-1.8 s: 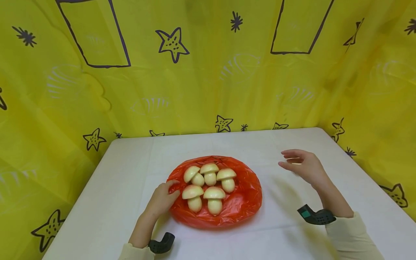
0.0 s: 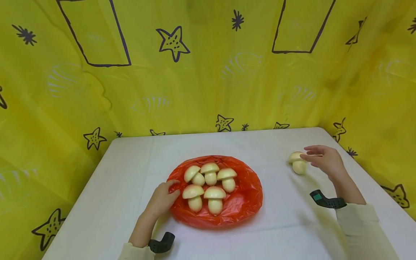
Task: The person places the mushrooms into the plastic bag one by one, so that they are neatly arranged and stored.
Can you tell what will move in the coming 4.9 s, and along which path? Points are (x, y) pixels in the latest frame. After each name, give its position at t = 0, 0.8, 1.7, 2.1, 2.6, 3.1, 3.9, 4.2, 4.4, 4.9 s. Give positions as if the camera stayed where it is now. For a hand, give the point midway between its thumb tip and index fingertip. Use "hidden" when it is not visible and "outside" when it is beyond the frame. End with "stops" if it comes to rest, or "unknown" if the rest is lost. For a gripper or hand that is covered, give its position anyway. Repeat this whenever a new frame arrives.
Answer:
cream-colored toy mushroom: (298, 162) (298, 162) (296, 161) (296, 163) (290, 163) (286, 166) (277, 170) (273, 169) (268, 171) (258, 177)
right hand: (307, 152) (302, 155) (296, 156) (294, 157) (289, 158) (285, 160) (275, 164) (271, 164) (267, 166) (256, 172)

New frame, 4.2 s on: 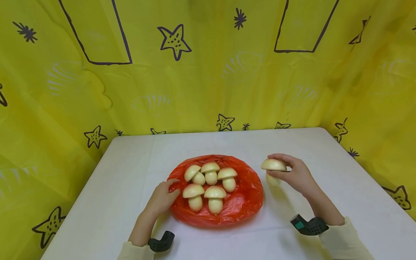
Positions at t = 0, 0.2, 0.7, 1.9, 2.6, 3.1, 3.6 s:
cream-colored toy mushroom: (274, 170) (269, 172) (259, 178) (238, 189) (235, 194) (232, 197) (230, 199)
right hand: (272, 165) (268, 166) (257, 172) (235, 185) (232, 190) (230, 194) (228, 197)

